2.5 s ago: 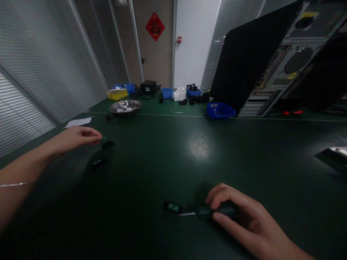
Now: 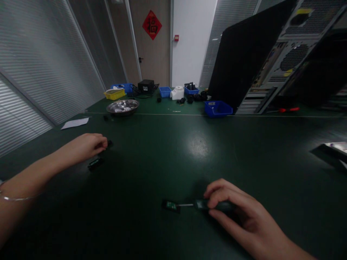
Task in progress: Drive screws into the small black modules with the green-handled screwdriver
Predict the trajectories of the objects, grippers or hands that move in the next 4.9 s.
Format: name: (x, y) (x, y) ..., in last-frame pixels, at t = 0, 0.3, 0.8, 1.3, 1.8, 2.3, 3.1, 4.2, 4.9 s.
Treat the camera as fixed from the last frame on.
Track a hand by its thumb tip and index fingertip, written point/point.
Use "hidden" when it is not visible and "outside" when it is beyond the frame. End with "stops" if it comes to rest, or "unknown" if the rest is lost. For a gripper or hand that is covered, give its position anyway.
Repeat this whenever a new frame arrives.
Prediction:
left hand: (104, 148)/(105, 151) (102, 143)/(102, 143) (104, 142)/(104, 142) (100, 141)/(103, 141) (100, 141)/(101, 141) (101, 141)/(100, 141) (102, 140)/(103, 138) (104, 142)/(101, 140) (104, 142)/(102, 139)

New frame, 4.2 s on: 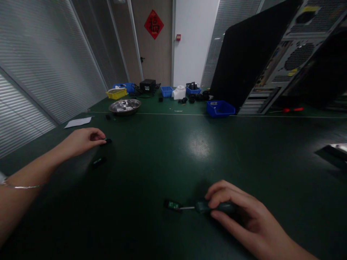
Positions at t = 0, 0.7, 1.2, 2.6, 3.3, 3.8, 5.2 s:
left hand: (106, 141)/(104, 139) (106, 141)/(104, 138) (162, 222)/(172, 187) (166, 206)/(175, 206) (165, 209)/(175, 207) (165, 207)/(175, 205) (166, 207)/(178, 204)
right hand: (213, 209)/(211, 213) (213, 210)/(211, 214) (214, 211)/(212, 214) (217, 208)/(211, 206) (214, 208)/(208, 204) (217, 206)/(210, 200) (216, 207)/(208, 200)

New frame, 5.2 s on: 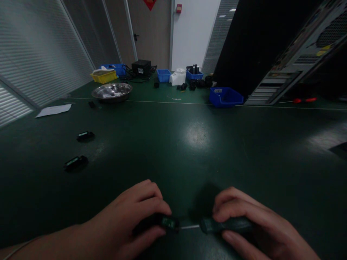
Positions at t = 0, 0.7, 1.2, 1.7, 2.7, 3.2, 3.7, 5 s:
small black module: (169, 223) (167, 231) (170, 230) (171, 226) (172, 228) (172, 230) (172, 232) (171, 239)
tiny green circuit board: (169, 222) (168, 231) (170, 230) (170, 226) (171, 228) (171, 231) (172, 232) (170, 239)
left hand: (157, 226)/(173, 223) (150, 226)/(178, 225) (155, 226)/(167, 228) (156, 226)/(164, 227) (160, 237)/(165, 232) (159, 242)/(162, 237) (159, 250)/(156, 240) (156, 238)/(170, 239)
right hand: (224, 230)/(216, 225) (224, 231)/(217, 227) (223, 231)/(217, 227) (223, 229)/(216, 226) (223, 228)/(216, 224) (223, 227)/(215, 223) (223, 222)/(217, 217) (224, 227)/(219, 224)

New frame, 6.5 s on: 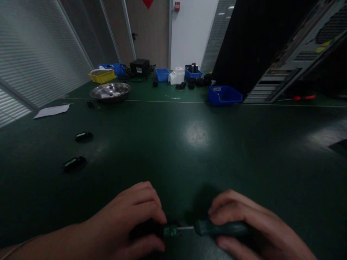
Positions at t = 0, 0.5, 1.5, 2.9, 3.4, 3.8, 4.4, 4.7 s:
green-handled screwdriver: (210, 228) (211, 220) (215, 228) (214, 230) (213, 229) (212, 227) stops
small black module: (171, 231) (171, 232) (171, 233) (170, 233) (169, 231) (169, 227) (169, 222) (167, 223)
tiny green circuit board: (171, 231) (171, 232) (171, 233) (170, 233) (168, 232) (167, 228) (168, 222) (167, 223)
left hand: (160, 241)/(165, 234) (160, 240)/(167, 236) (159, 242)/(165, 237) (157, 238)/(163, 237) (158, 237)/(163, 236) (160, 234)/(163, 231) (158, 228)/(159, 229) (154, 221)/(161, 228)
right hand: (217, 238)/(214, 231) (218, 230)/(210, 217) (225, 234)/(218, 231) (223, 232)/(217, 231) (222, 236)/(215, 232) (221, 234)/(212, 226) (221, 233)/(211, 222) (220, 233)/(213, 227)

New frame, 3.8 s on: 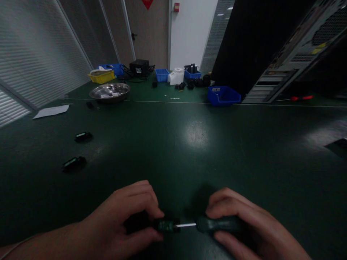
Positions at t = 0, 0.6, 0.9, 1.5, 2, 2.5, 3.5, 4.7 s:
green-handled screwdriver: (209, 225) (210, 222) (209, 223) (213, 216) (216, 210) (214, 223) (211, 230) (219, 211)
small black module: (168, 225) (168, 218) (166, 219) (165, 220) (165, 230) (167, 219) (171, 230) (170, 221)
tiny green circuit board: (166, 226) (167, 220) (166, 221) (164, 222) (164, 220) (164, 219) (168, 233) (170, 255)
left hand: (159, 231)/(161, 229) (157, 226)/(158, 227) (153, 219)/(160, 226) (158, 235)/(152, 233) (147, 226)/(179, 227) (158, 224)/(162, 221) (165, 247)/(162, 233) (159, 252)/(166, 259)
right hand: (219, 231)/(209, 223) (218, 231)/(208, 220) (217, 230)/(210, 224) (219, 223)/(214, 217) (224, 217)/(220, 210) (220, 224)/(215, 226) (217, 234)/(212, 229) (227, 220)/(213, 209)

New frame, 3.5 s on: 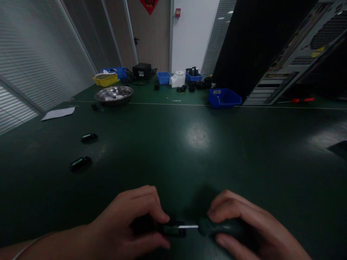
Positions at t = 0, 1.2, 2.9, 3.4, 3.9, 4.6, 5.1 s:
green-handled screwdriver: (211, 227) (219, 210) (121, 200) (146, 173) (234, 223) (243, 229) (244, 234)
small black module: (173, 230) (173, 219) hidden (104, 171) stops
tiny green circuit board: (171, 230) (173, 250) hidden hidden (101, 185) (92, 171) (94, 173)
left hand: (167, 244)/(165, 230) (162, 247)/(169, 254) outside outside (98, 198)/(107, 177) (89, 176)/(94, 164) (93, 174)/(99, 166)
right hand: (217, 232)/(212, 226) (227, 219)/(214, 207) (122, 211)/(124, 193) (139, 187)/(140, 173) (227, 232)/(220, 230) (236, 239)/(227, 237) (237, 244)/(227, 241)

